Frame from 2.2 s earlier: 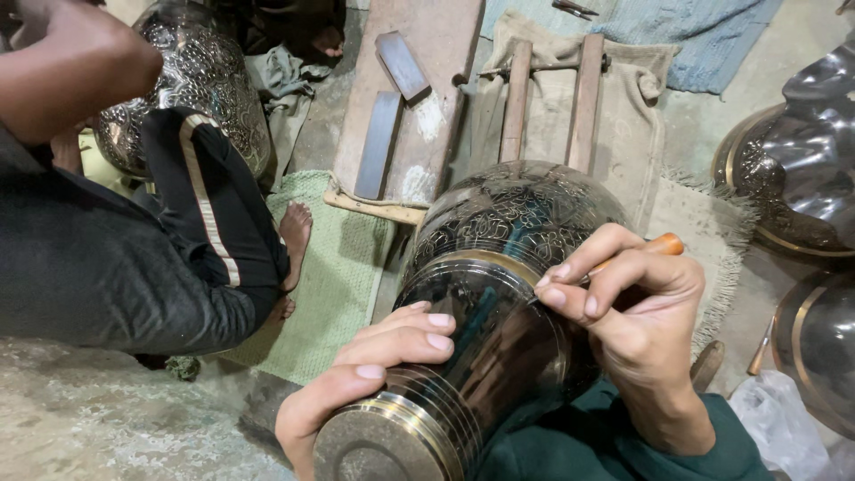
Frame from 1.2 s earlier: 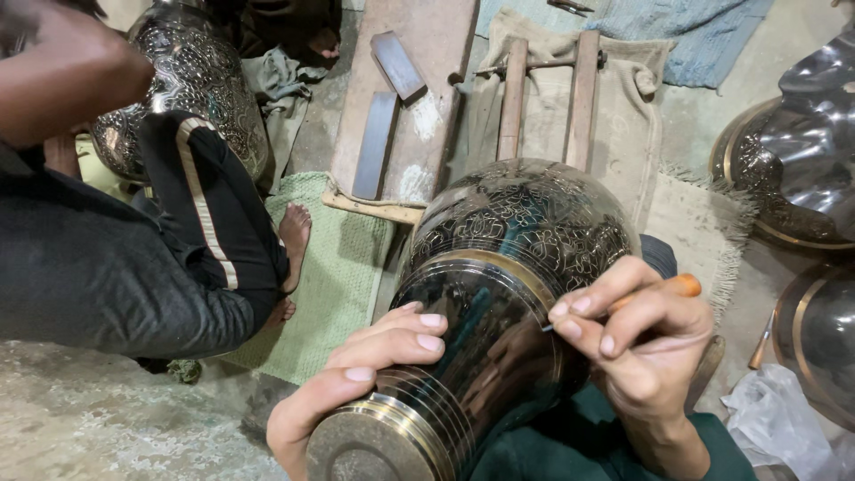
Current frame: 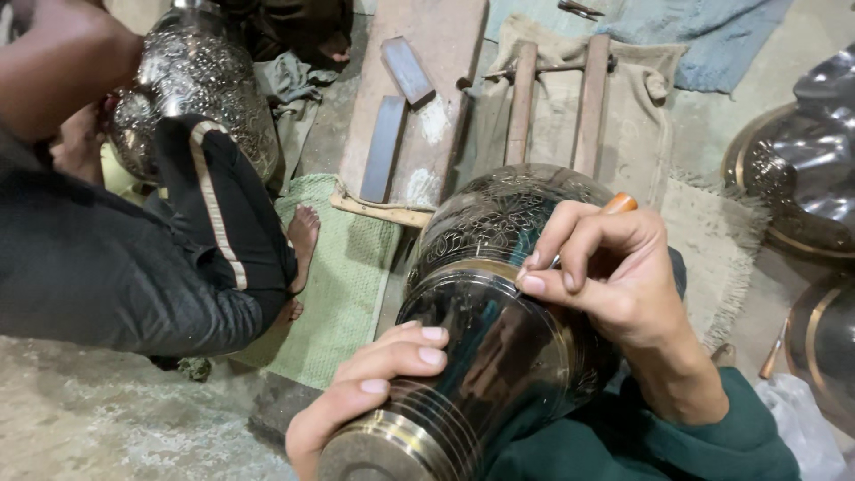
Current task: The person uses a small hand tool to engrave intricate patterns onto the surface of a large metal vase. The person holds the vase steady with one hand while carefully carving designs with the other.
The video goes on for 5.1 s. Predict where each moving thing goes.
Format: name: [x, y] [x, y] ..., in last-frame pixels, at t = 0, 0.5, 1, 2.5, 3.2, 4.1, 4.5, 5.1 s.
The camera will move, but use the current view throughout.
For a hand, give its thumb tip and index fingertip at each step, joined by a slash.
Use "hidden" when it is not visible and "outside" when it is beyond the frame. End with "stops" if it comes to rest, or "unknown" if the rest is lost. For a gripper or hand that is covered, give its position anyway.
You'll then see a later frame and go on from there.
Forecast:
black engraved metal vase with gold band: [484, 314] [482, 306] [486, 307] [490, 312] [492, 326] [484, 295] stops
orange-handled engraving tool: [576, 246] [596, 266] [617, 289] [633, 322] [636, 342] [582, 235] [581, 240] [592, 252]
left hand: [380, 441]/[370, 384] [385, 427]/[376, 382] [388, 430]/[375, 383] [386, 449]/[373, 382] [361, 427]/[357, 332] [389, 423]/[385, 366] [391, 412]/[383, 354] [385, 418]/[383, 360]
right hand: [529, 282]/[574, 289] [552, 295]/[596, 308] [567, 315]/[614, 343] [580, 338]/[622, 375] [580, 356]/[619, 394] [541, 267]/[584, 275] [538, 272]/[580, 280] [547, 281]/[590, 293]

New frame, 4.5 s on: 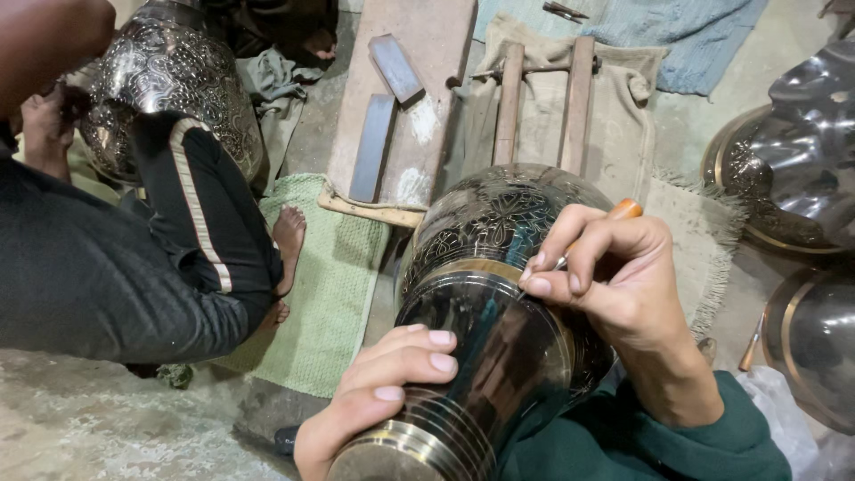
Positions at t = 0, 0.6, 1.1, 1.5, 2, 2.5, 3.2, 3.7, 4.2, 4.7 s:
black engraved metal vase with gold band: [481, 313] [478, 313] [482, 318] [486, 323] [491, 326] [492, 327] [507, 354] [487, 333] [478, 305] [483, 305]
orange-handled engraving tool: [578, 250] [591, 262] [609, 284] [610, 287] [621, 303] [628, 319] [629, 323] [557, 245] [571, 237] [588, 254]
left hand: [391, 441]/[381, 380] [386, 448]/[382, 386] [382, 447]/[379, 392] [386, 455]/[372, 398] [395, 451]/[382, 398] [385, 463]/[377, 401] outside/[433, 370] outside/[369, 399] [390, 438]/[381, 385] [401, 431]/[387, 386]
right hand: [536, 283]/[579, 291] [545, 292]/[589, 305] [562, 311]/[608, 330] [561, 311]/[604, 336] [570, 321]/[609, 355] [574, 335]/[616, 369] [574, 335]/[613, 370] [516, 281]/[560, 283] [529, 275]/[573, 279] [546, 290]/[595, 296]

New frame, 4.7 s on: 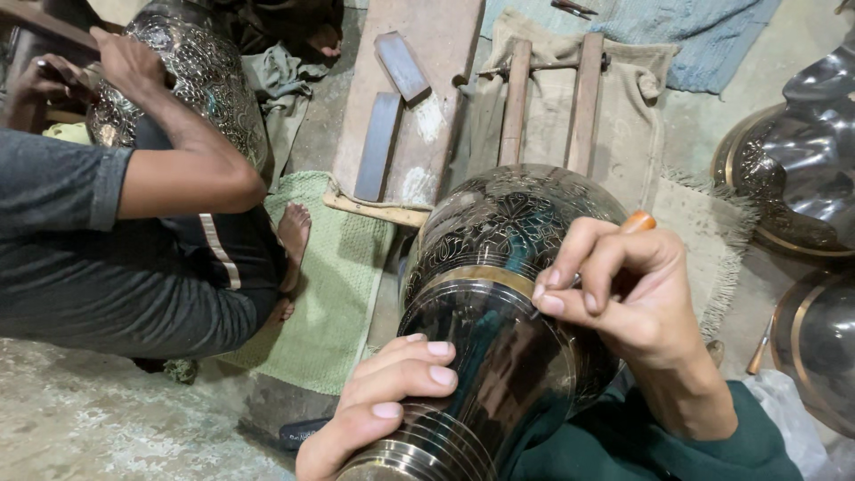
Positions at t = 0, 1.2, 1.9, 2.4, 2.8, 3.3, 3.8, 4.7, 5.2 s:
black engraved metal vase with gold band: [484, 318] [490, 320] [492, 323] [498, 345] [489, 326] [476, 308] [481, 307] [487, 309] [491, 310]
orange-handled engraving tool: [592, 266] [618, 297] [632, 329] [631, 332] [592, 259] [574, 248] [599, 268] [624, 306] [636, 327]
left hand: [399, 445]/[385, 399] [388, 452]/[379, 398] [388, 455]/[371, 400] outside/[451, 389] outside/[438, 380] [392, 433]/[376, 383] [396, 432]/[384, 389] [387, 437]/[383, 392] [394, 445]/[383, 400]
right hand: [549, 301]/[599, 308] [568, 318]/[606, 349] [579, 344]/[618, 381] [580, 349]/[619, 382] [551, 285]/[589, 297] [529, 283]/[572, 293] [555, 298]/[604, 313] [574, 325]/[615, 358] [583, 344]/[621, 380]

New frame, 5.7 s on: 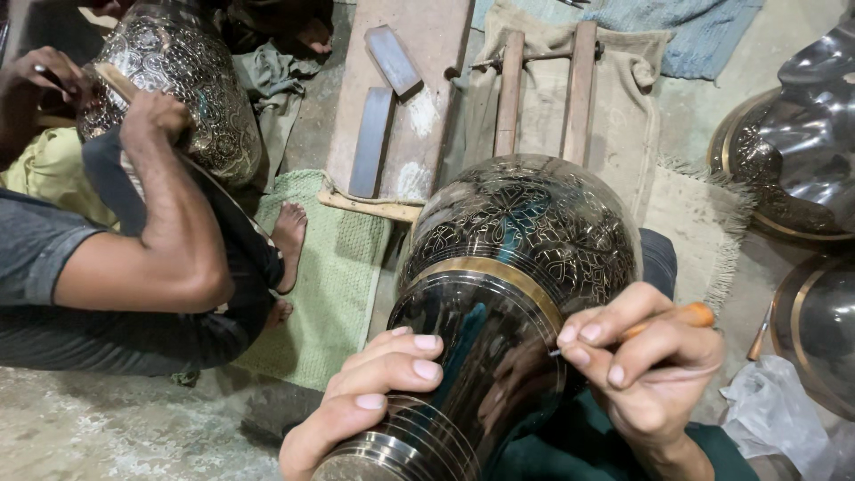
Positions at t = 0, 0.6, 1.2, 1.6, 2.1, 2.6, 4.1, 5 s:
orange-handled engraving tool: [632, 331] [608, 293] [591, 252] [605, 276] [608, 295] [616, 307] [632, 344] [632, 355]
left hand: [377, 453]/[367, 406] [389, 449]/[408, 390] [402, 444]/[408, 404] [376, 451]/[393, 393] [379, 459]/[389, 399] [381, 448]/[390, 396] [386, 456]/[397, 396] [374, 463]/[389, 386]
right hand: [575, 346]/[615, 382] [556, 312]/[592, 343] [551, 286]/[596, 294] [554, 305]/[594, 322] [557, 318]/[600, 338] [564, 327]/[603, 356] [573, 356]/[614, 389] [573, 369]/[613, 401]

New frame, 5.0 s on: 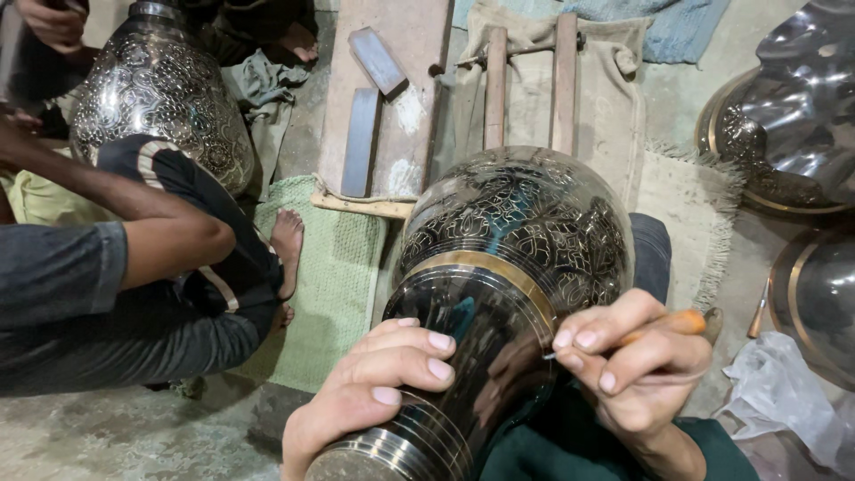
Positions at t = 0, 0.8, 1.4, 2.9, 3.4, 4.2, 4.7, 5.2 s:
black engraved metal vase with gold band: [474, 305] [476, 307] [474, 311] [455, 294] [459, 287] [469, 291] [471, 291] [476, 291]
orange-handled engraving tool: [625, 338] [629, 347] [630, 366] [568, 252] [579, 254] [595, 271] [602, 283] [613, 302]
left hand: [368, 457]/[380, 381] [367, 463]/[384, 380] [371, 468]/[384, 383] [387, 435]/[395, 381] [383, 419]/[389, 384] [393, 427]/[398, 393] [380, 414]/[381, 383] [390, 422]/[389, 381]
right hand: [568, 355]/[609, 385] [571, 360]/[606, 388] [568, 382]/[608, 405] [540, 287]/[556, 279] [539, 286]/[580, 296] [549, 297]/[590, 316] [554, 308]/[591, 328] [564, 319]/[597, 343]

